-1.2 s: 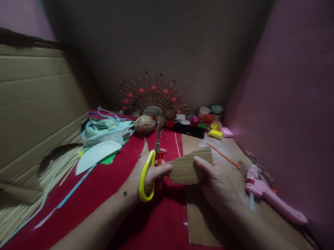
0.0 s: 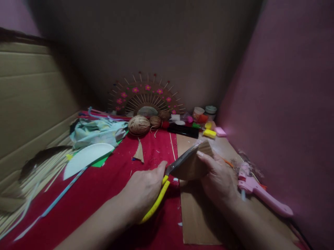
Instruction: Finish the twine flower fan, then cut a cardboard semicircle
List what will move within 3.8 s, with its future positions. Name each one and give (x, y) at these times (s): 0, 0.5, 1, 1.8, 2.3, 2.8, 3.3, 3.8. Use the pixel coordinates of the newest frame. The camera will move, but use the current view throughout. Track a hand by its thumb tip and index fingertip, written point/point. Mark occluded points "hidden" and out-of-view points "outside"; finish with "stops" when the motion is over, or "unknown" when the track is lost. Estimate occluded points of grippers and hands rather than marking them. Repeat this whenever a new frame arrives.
scissors with yellow and red handles: (165, 179) (165, 180) (156, 156) (146, 158) (158, 165) (160, 170) stops
cardboard semicircle piece: (194, 163) (192, 166) (191, 157) (174, 192) (200, 149) (204, 147) stops
left hand: (162, 182)/(166, 166) (164, 187)/(166, 180) (165, 164)/(161, 160) (161, 160)/(161, 151) (159, 173)/(165, 157) (156, 174)/(161, 163) (156, 176)/(158, 170) (155, 178)/(158, 171)
right hand: (200, 151)/(197, 148) (199, 152)/(196, 147) (202, 149)/(201, 144) (171, 189)/(164, 172) (196, 154)/(196, 148) (198, 152)/(200, 143) stops

